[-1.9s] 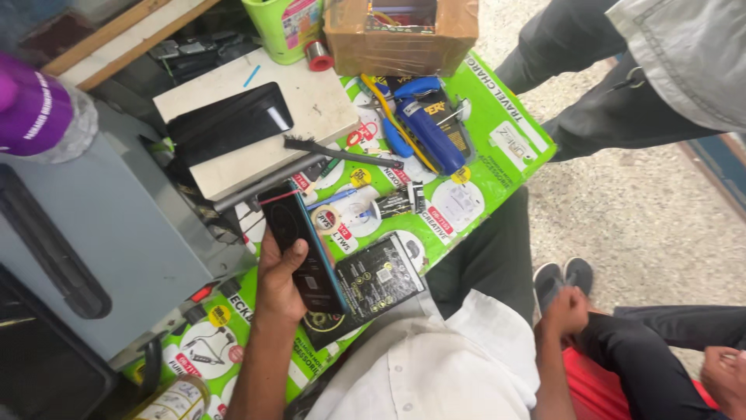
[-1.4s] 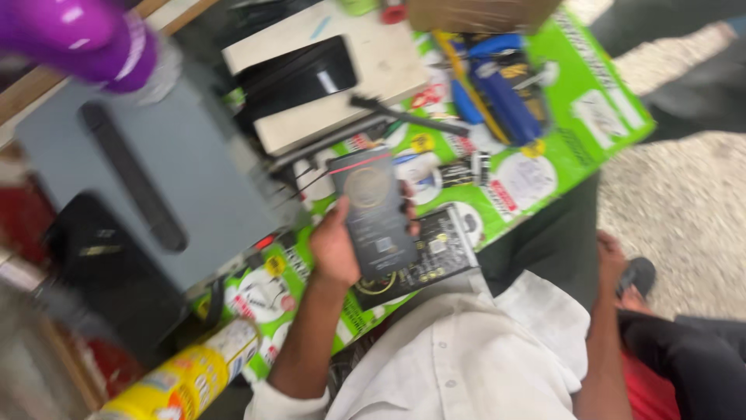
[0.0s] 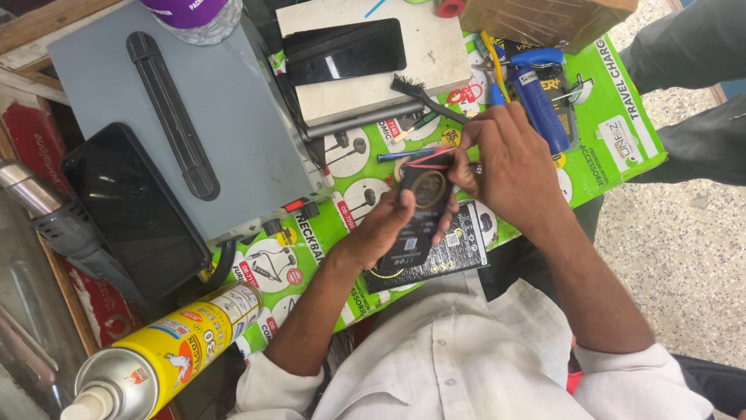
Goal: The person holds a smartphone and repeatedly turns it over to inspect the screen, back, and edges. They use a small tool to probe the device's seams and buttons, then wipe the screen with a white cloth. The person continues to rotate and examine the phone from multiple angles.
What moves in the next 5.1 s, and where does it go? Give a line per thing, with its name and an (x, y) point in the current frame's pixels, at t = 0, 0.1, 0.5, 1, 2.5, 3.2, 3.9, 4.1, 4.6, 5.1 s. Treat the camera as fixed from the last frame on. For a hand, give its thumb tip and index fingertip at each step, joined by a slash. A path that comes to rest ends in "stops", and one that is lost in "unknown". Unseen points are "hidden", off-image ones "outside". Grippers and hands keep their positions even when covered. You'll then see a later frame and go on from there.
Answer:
dark blue smartphone with gold-printed screen film: (420, 210) (420, 217) (411, 206) (398, 190) (585, 163) (417, 246) (422, 213) stops
red rubber band: (432, 160) (481, 118) (496, 106) stops
left hand: (405, 194)/(449, 179) (425, 205)/(451, 166) (420, 192)/(442, 173) (390, 192)/(410, 153) (377, 179)/(378, 177) (360, 194)/(354, 197) (452, 255)/(457, 254) (515, 338)/(520, 333) (552, 344)/(556, 337) (544, 336)/(544, 331)
right hand: (453, 154)/(472, 140) (489, 128)/(502, 116) (547, 116)/(556, 90) (411, 266)/(449, 166) (597, 232)/(547, 168) (449, 285)/(417, 232) (535, 188)/(541, 169) (537, 186)/(540, 177) (378, 254)/(395, 195) (365, 279)/(353, 233)

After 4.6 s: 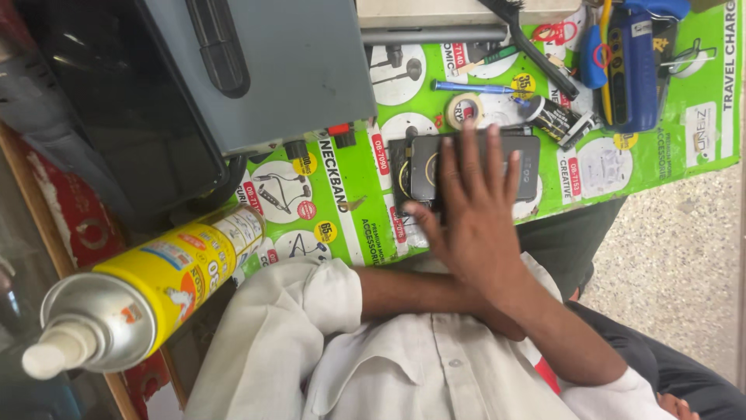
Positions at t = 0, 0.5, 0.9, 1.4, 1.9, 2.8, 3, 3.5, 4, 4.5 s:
left hand: (544, 325)/(550, 319) (533, 313)/(534, 309) (522, 316)/(521, 312) (520, 317)/(519, 310) (519, 316)/(518, 312) (543, 301)/(542, 301) (552, 288)/(575, 290) (556, 258)/(565, 261) (539, 297)/(559, 280) (519, 313)/(527, 307)
right hand: (406, 206)/(444, 141) (384, 231)/(381, 175) (446, 160)/(425, 129) (428, 155)/(410, 147) (446, 159)/(420, 150) (621, 176)/(638, 159) (644, 238)/(647, 231) (509, 279)/(517, 259) (505, 296)/(514, 262) (522, 230)/(536, 215)

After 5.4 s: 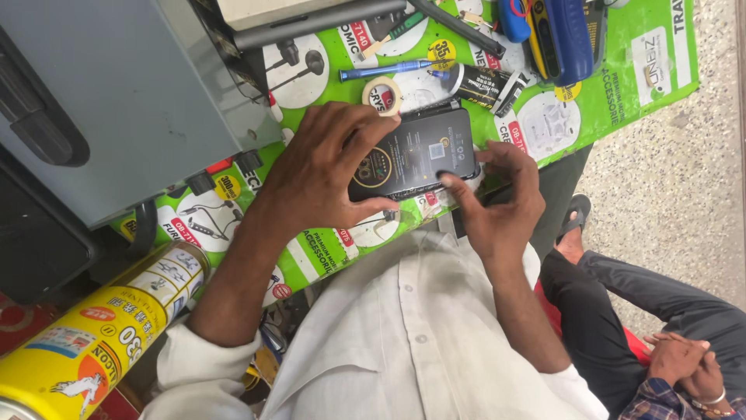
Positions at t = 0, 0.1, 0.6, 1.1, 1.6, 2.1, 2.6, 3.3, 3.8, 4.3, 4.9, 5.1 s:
left hand: (395, 213)/(397, 122) (387, 211)/(392, 117) (375, 215)/(390, 114) (374, 216)/(389, 115) (374, 216)/(388, 113) (377, 216)/(388, 114) (374, 217)/(388, 115) (374, 216)/(389, 115) (376, 213)/(394, 112) (375, 216)/(395, 112) (375, 212)/(394, 111) (377, 210)/(396, 108)
right hand: (456, 176)/(492, 153) (488, 158)/(512, 145) (464, 167)/(487, 162) (453, 173)/(498, 164) (458, 170)/(501, 173) (461, 169)/(497, 175) (455, 174)/(498, 172) (502, 156)/(520, 165) (480, 181)/(507, 152) (503, 179)/(520, 162) (459, 180)/(458, 169) (460, 178)/(460, 165)

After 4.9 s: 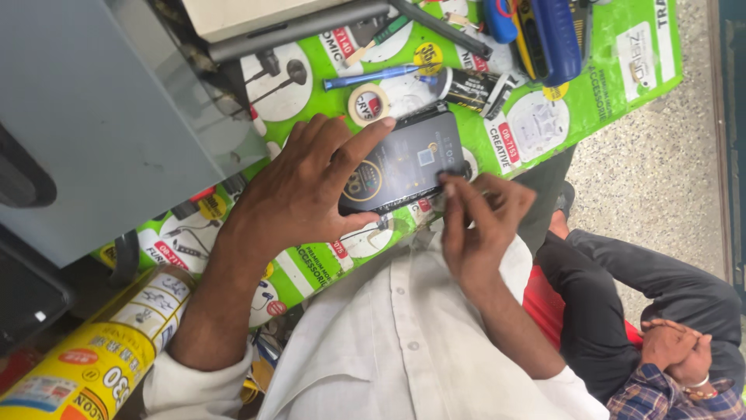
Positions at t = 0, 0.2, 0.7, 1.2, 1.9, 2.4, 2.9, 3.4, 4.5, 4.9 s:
white paper sleeve: hidden hidden hidden hidden hidden hidden hidden hidden outside (707, 40)
left hand: (371, 222)/(386, 121) (372, 220)/(388, 117) (372, 220)/(391, 116) (373, 220)/(394, 117) (380, 217)/(400, 107) (365, 222)/(384, 112) (363, 219)/(387, 111) (361, 223)/(390, 114) (346, 168)/(382, 153) (378, 174)/(394, 137)
right hand: (456, 183)/(454, 171) (457, 180)/(457, 167) (457, 179)/(457, 166) (457, 181)/(458, 165) (456, 188)/(462, 163) (449, 189)/(452, 160) (417, 171)/(425, 133) (406, 194)/(415, 155) outside (705, 68)/(722, 26)

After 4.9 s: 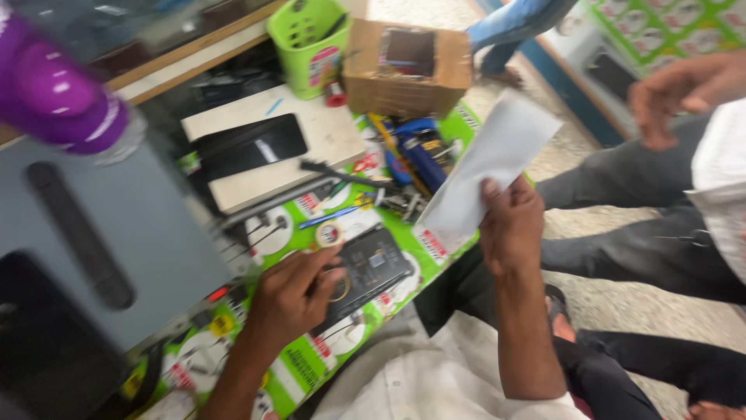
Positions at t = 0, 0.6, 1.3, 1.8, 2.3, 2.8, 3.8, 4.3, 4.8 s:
white paper sleeve: (490, 169) (349, 230) (359, 242) (338, 213) (323, 209) (345, 191) (390, 156) stops
black Varni screen protector: hidden (347, 170) (436, 139) (425, 162) (351, 227) (338, 247) (312, 283) (315, 278) (315, 274)
left hand: (337, 274)/(337, 248) (326, 280)/(312, 274) (319, 297)/(313, 290) (312, 270)/(306, 271) (324, 265)/(317, 258) (306, 298)/(294, 274) (327, 324)/(308, 312) (320, 327)/(310, 313) (319, 326)/(311, 316)
right hand: (487, 180)/(487, 163) (342, 259)/(342, 237) (502, 107)/(492, 126) (483, 119)/(473, 126) (385, 171)/(378, 175) unknown

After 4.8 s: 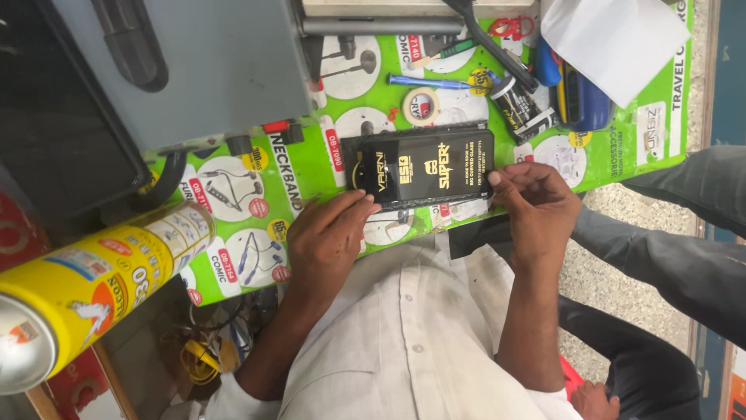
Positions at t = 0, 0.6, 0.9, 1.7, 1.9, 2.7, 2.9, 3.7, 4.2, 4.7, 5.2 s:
dark blue smartphone with gold-printed screen film: (425, 195) (425, 195) (425, 195) (425, 195) (425, 195) (425, 195) (425, 195) (425, 195) (435, 169) (432, 157) (408, 153)
black Varni screen protector: (425, 167) (708, 49) outside (718, 48) outside (711, 49) hidden hidden hidden hidden hidden
left hand: (370, 213)/(369, 200) (384, 216)/(368, 196) (382, 219)/(368, 201) (381, 230)/(369, 223) (378, 234)/(369, 229) (438, 41)/(434, 32) unknown
right hand: (493, 180)/(509, 169) (694, 116)/(691, 103) (722, 87)/(721, 77) (709, 104)/(706, 94) outside (381, 277)/(386, 272) (348, 294)/(353, 288) (456, 212)/(457, 201) (457, 197)/(483, 138) (460, 184)/(482, 137) (387, 161)/(433, 140)

